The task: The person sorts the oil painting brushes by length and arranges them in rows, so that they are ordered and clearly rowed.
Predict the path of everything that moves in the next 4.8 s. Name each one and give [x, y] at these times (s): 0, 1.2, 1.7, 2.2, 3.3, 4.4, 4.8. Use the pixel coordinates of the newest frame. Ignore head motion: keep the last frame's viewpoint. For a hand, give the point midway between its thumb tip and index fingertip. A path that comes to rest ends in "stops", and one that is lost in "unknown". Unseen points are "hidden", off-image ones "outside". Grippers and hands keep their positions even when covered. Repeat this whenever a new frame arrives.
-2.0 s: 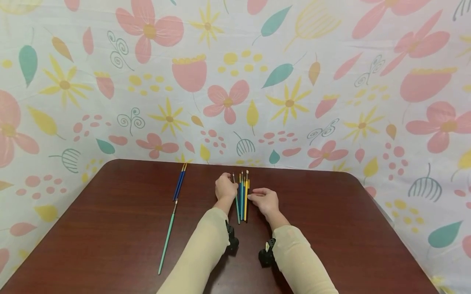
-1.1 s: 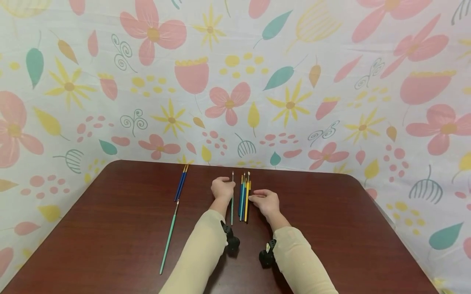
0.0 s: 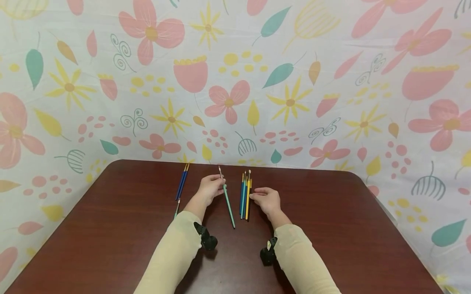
long mint green paintbrush: [227, 199] [203, 208] [193, 209] [181, 213] [165, 232] [165, 237] [164, 237]
left hand: [231, 177] [208, 178] [198, 180] [189, 178] [181, 199] [182, 204] [182, 198]

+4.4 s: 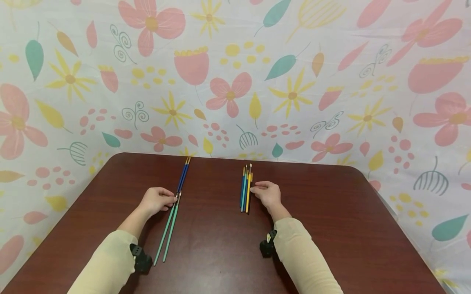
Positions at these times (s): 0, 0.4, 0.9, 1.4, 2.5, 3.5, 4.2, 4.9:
left hand: [183, 197] [183, 191] [190, 184] [199, 180] [232, 175] [250, 168] [250, 171] [247, 172]

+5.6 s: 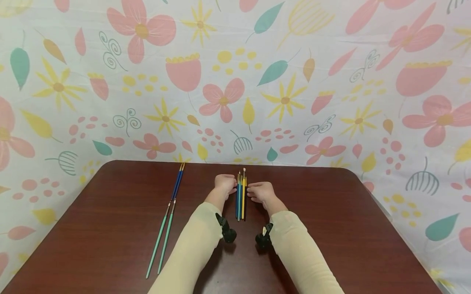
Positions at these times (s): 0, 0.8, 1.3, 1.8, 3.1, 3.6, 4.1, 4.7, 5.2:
short blue paintbrush: [238, 196] [237, 196] [235, 197] [230, 198] [205, 190] [197, 188] [183, 184] [169, 182] [171, 184]
left hand: [243, 179] [246, 180] [243, 179] [237, 179] [213, 172] [203, 169] [188, 165] [178, 164] [180, 167]

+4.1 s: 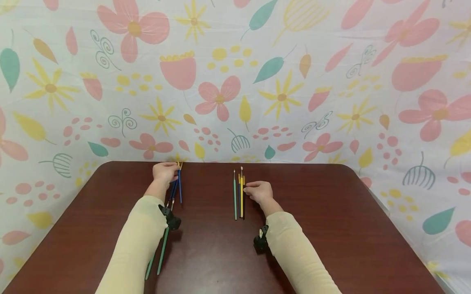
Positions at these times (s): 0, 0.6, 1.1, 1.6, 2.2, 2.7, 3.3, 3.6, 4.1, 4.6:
short blue paintbrush: [180, 183] [165, 181] [167, 183] [171, 182] [169, 184] [173, 186] stops
left hand: [185, 165] [175, 164] [178, 167] [177, 169] [182, 170] [194, 167] [216, 170] [221, 171] [228, 171] [237, 171]

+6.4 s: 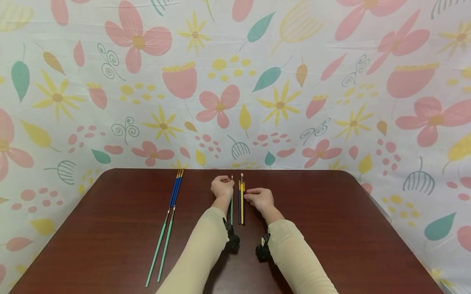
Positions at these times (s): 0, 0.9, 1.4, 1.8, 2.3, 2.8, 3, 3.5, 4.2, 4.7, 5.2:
long mint green paintbrush: [232, 203] [231, 205] [228, 208] [227, 211] [224, 216] [215, 220] [210, 221] [192, 222] [172, 226] [157, 234] [152, 239]
left hand: [238, 179] [234, 179] [232, 180] [233, 183] [231, 185] [226, 186] [221, 186] [205, 189] [185, 191] [174, 196] [171, 204]

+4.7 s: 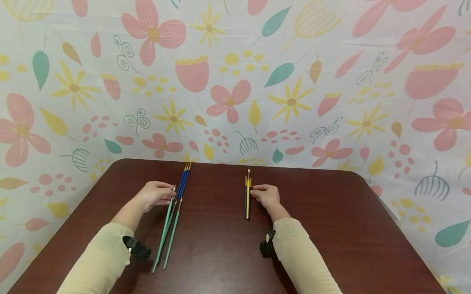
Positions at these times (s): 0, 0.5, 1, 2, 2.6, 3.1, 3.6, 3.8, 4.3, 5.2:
left hand: [182, 189] [178, 196] [180, 196] [179, 196] [187, 187] [206, 182] [223, 181] [229, 181] [241, 178] [249, 175]

